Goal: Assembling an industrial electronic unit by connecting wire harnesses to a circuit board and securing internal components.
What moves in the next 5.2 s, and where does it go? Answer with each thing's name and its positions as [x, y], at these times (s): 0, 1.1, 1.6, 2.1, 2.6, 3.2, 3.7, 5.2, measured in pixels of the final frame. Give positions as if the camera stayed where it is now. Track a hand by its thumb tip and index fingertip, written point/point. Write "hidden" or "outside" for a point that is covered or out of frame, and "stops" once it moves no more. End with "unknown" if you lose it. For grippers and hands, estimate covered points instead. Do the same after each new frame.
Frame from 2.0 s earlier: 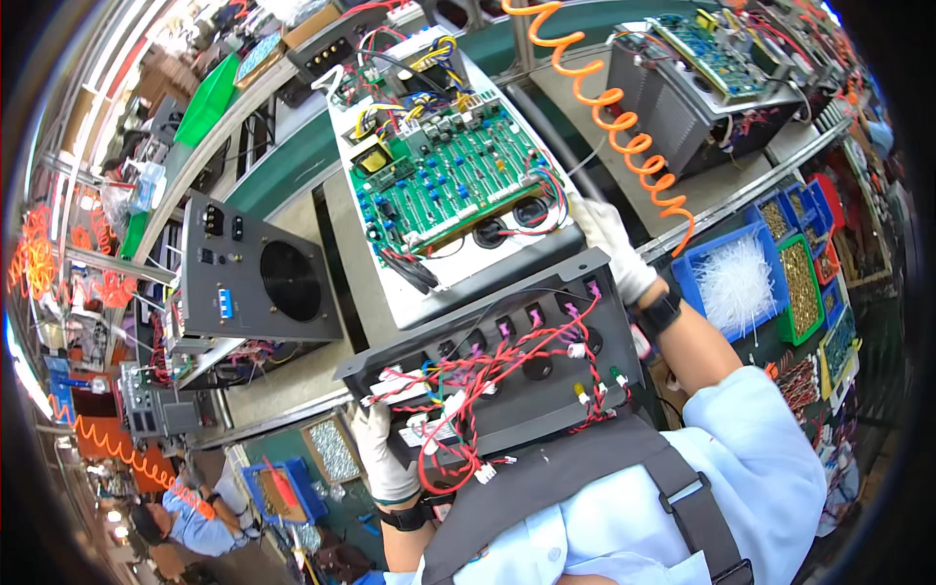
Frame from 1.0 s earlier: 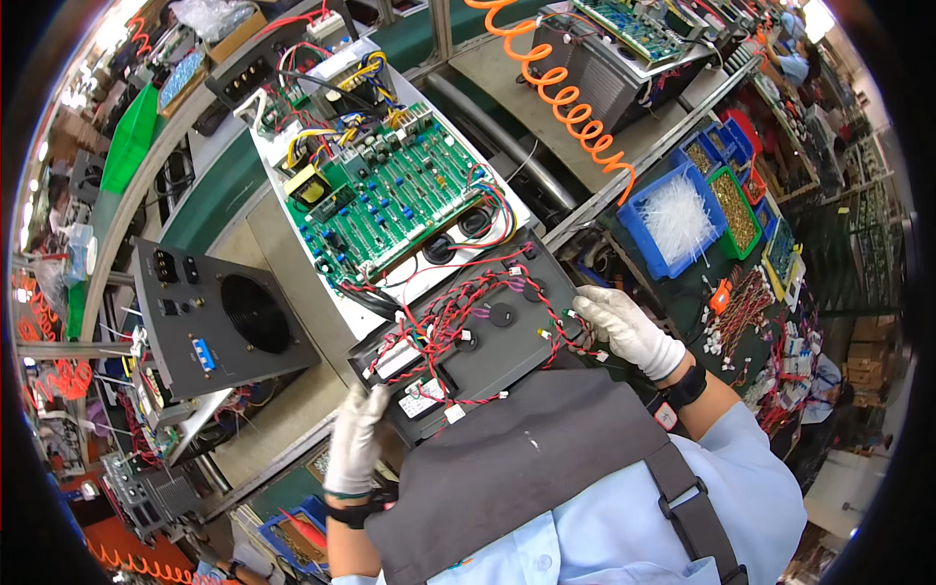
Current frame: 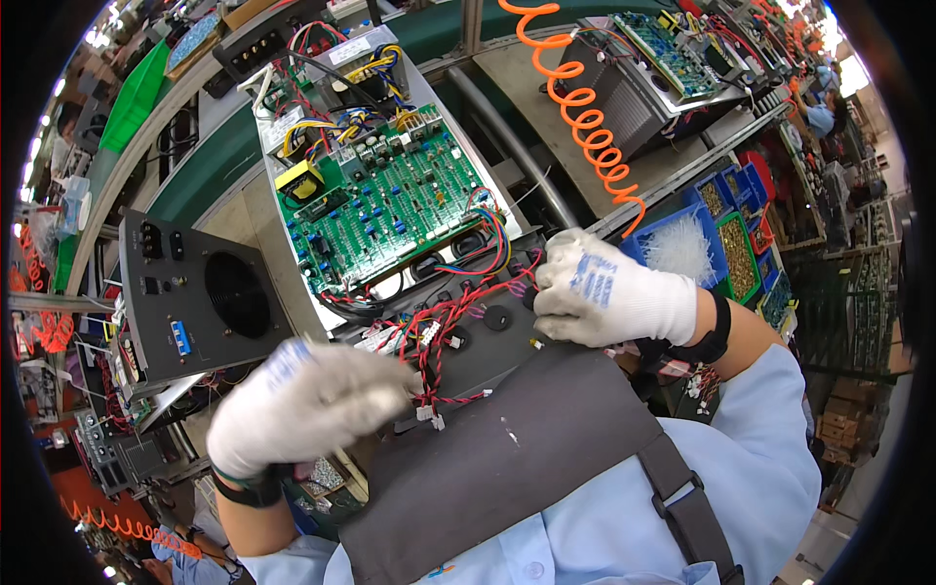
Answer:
left hand: [398, 407]/[402, 384] [450, 346]/[474, 310] [455, 350]/[491, 319] [451, 407]/[482, 365] [426, 245]/[451, 222] [398, 212]/[400, 208] [356, 230]/[366, 217] [379, 254]/[367, 215]
right hand: [551, 324]/[557, 309] [535, 304]/[523, 286] [498, 311]/[453, 297] [459, 197]/[461, 224] [471, 237]/[449, 235] [422, 224]/[393, 158] [436, 214]/[438, 201] [439, 182]/[438, 206]

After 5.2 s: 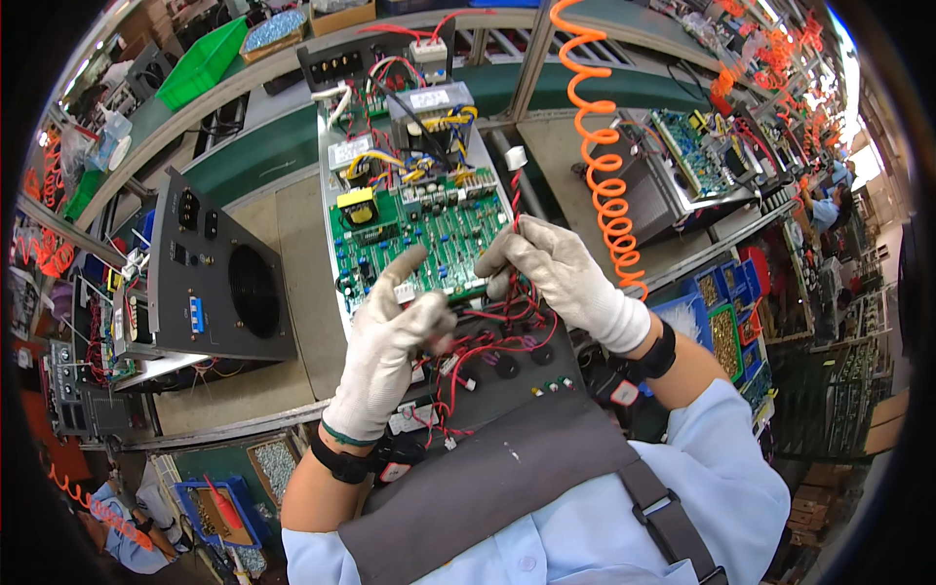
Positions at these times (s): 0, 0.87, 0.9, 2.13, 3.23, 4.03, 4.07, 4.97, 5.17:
red-black twisted wire with white connector: [515, 197] [448, 256] [445, 254] [525, 245] [507, 241] stops
left hand: [438, 290]/[420, 253] [431, 259]/[437, 258] [433, 255]/[440, 258] [378, 362]/[388, 337] [491, 439]/[492, 410] [393, 277]/[399, 261] [382, 279]/[386, 258] [346, 315]/[355, 299] [411, 355]/[396, 318]
right hand: [499, 242]/[487, 261] [463, 269]/[451, 245] [466, 266]/[453, 242] [512, 225]/[523, 226] [457, 228]/[434, 233] [484, 277]/[484, 267] [489, 275]/[494, 267] [500, 290]/[497, 283] [488, 290]/[475, 282]

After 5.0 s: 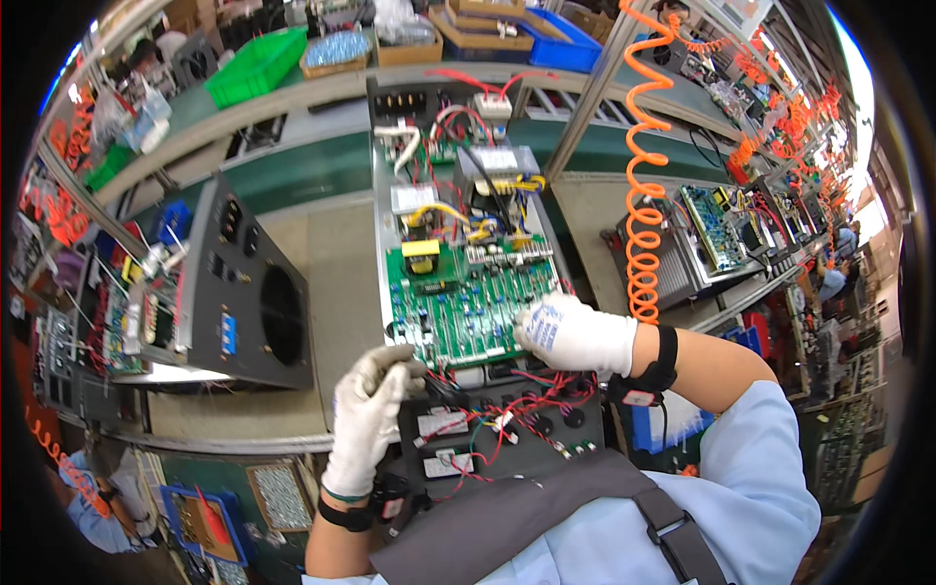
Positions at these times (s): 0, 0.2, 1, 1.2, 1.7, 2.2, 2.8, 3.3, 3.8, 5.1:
long red wire lead: hidden hidden [487, 395] [508, 431] [451, 440] [456, 465] [449, 467] [364, 413] [459, 565] [564, 382]
red-green twisted wire: hidden hidden hidden hidden [568, 467] [557, 446] [560, 431] [636, 444] [659, 583] [559, 509]
left hand: [405, 363]/[408, 347] [464, 408]/[446, 369] [455, 412]/[452, 388] [452, 434]/[458, 409] [454, 481]/[448, 473] [445, 488]/[442, 494] [426, 505]/[419, 502] [210, 468]/[213, 459] unknown
right hand: [540, 350]/[537, 343] [532, 350]/[518, 341] [545, 409]/[530, 382] [583, 396]/[581, 382] [594, 441]/[580, 448] [586, 420]/[577, 409] [560, 502]/[550, 499] [723, 546]/[723, 536] outside [573, 438]/[575, 433]

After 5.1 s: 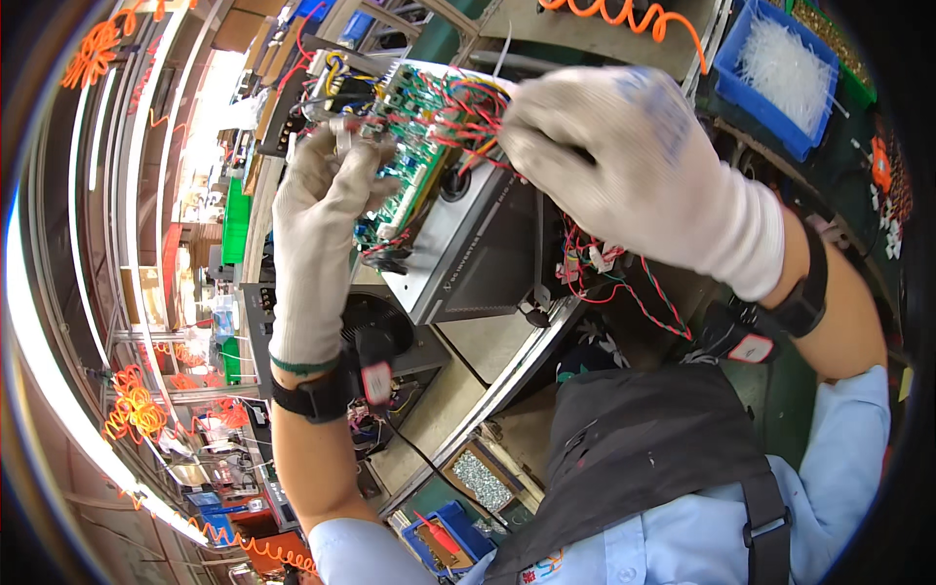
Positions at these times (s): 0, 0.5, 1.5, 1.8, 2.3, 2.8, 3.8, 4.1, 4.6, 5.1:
left hand: [366, 158]/[366, 140] [406, 274]/[396, 276] [426, 188]/[433, 179] [410, 202]/[398, 170] [406, 182]/[398, 167] [407, 225]/[402, 184] [304, 217]/[303, 201] [303, 132]/[314, 125] [359, 143]/[371, 134] [339, 197]/[352, 167]
right hand: [521, 160]/[527, 152] [490, 184]/[498, 177] [503, 233]/[490, 215] [509, 271]/[499, 251] [514, 305]/[511, 280] [467, 289]/[466, 268] [489, 193]/[482, 183] [498, 227]/[511, 227] [495, 237]/[503, 238] [477, 224]/[482, 219]

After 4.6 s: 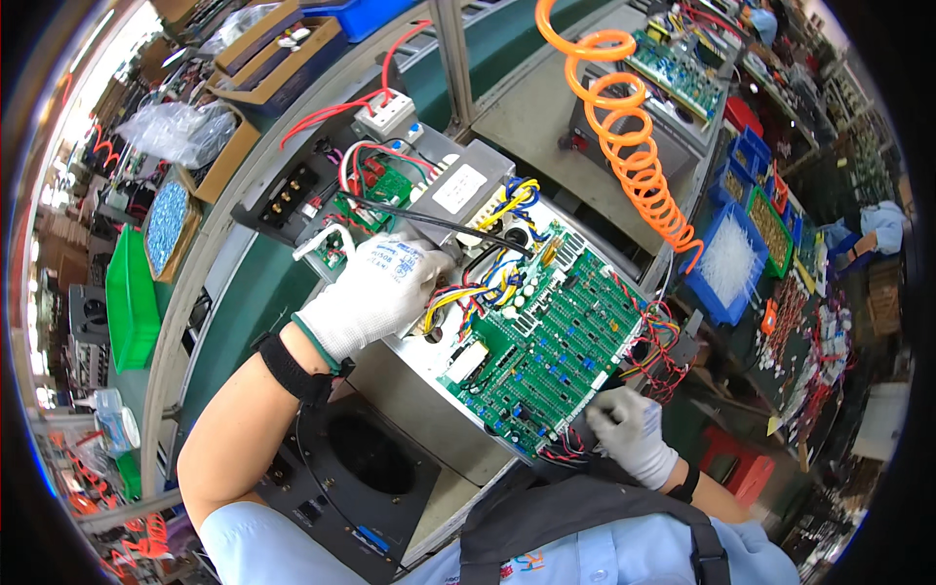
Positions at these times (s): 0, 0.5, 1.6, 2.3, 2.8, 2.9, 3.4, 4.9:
thin metal rod: hidden hidden hidden [751, 305] [636, 240] [621, 239] [602, 246] [574, 236]
left hand: [435, 289]/[443, 275] [502, 405]/[539, 380] [532, 413]/[547, 392] [558, 427]/[554, 417] [574, 414]/[572, 401] [573, 417]/[570, 402] [575, 425]/[571, 414] [604, 417]/[587, 400]
right hand: [588, 414]/[596, 414] [591, 412]/[583, 402] [725, 325]/[721, 325] [758, 323]/[753, 316] [693, 249]/[691, 244] [674, 237]/[673, 235] [619, 235]/[616, 227] [588, 236]/[585, 231]

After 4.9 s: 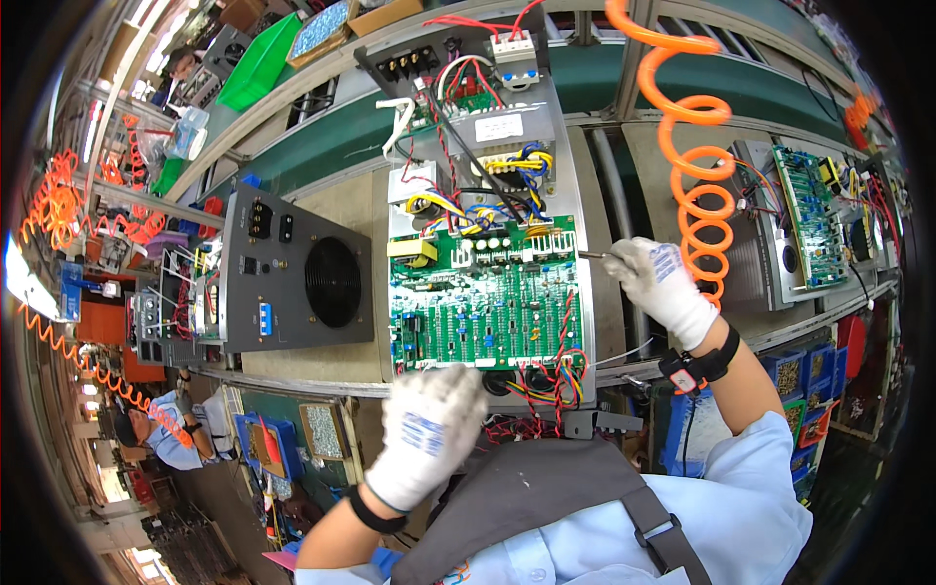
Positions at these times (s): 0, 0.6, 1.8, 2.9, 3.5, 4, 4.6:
thin metal rod: [600, 256] [595, 272] [670, 349] hidden hidden hidden hidden
left hand: [470, 395]/[469, 367] [440, 205]/[460, 209] [450, 241]/[484, 226] [463, 242]/[483, 231] [467, 241]/[499, 229] [448, 249]/[488, 240] [450, 246]/[480, 226]
right hand: [610, 266]/[614, 262] [598, 283]/[605, 280] [681, 373]/[694, 375] [562, 217]/[565, 216] [559, 238]/[564, 232] [554, 250]/[553, 243] [544, 243]/[543, 242]

